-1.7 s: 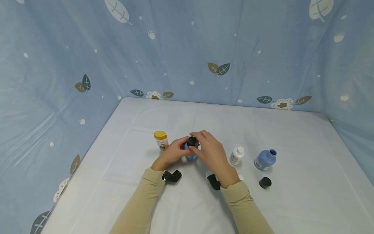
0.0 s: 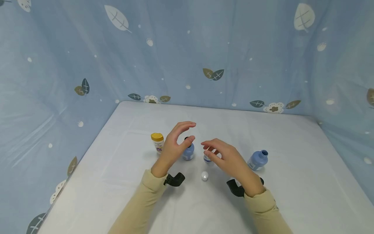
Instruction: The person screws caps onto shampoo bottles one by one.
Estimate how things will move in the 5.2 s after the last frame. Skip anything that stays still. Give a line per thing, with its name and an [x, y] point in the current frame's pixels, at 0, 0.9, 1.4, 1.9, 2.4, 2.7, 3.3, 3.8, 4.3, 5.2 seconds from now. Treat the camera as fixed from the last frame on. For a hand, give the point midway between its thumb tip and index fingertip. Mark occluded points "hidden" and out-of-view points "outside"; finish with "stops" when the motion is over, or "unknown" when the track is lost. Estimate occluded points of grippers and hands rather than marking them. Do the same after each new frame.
white bottle cap: [205, 176] [205, 176] [206, 174] [208, 171] [212, 168] [216, 164] [218, 149] [217, 144] [213, 148] [213, 148]
left hand: [194, 132] [211, 149] [214, 151] stops
right hand: [202, 151] [202, 179] [205, 181] [206, 175] [211, 171] [214, 165] [215, 150] [215, 146] [212, 148] [213, 149]

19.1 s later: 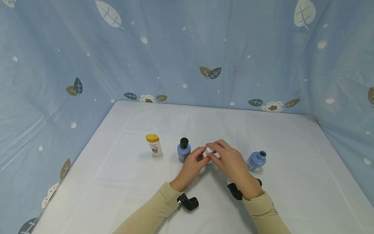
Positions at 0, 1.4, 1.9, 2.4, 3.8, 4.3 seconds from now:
left hand: [210, 154] [210, 154] [210, 154] [211, 154] [222, 153] [235, 153]
right hand: [206, 152] [207, 152] [207, 151] [208, 151] [226, 149] [239, 163]

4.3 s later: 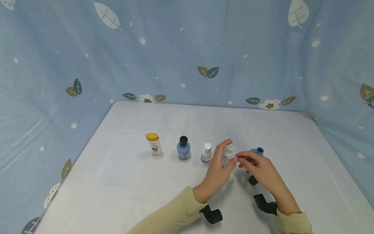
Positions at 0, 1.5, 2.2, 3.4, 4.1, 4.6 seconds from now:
white bottle cap: [231, 179] [228, 176] [232, 167] [235, 150] stops
right hand: [237, 159] [226, 180] [229, 168] [234, 152] stops

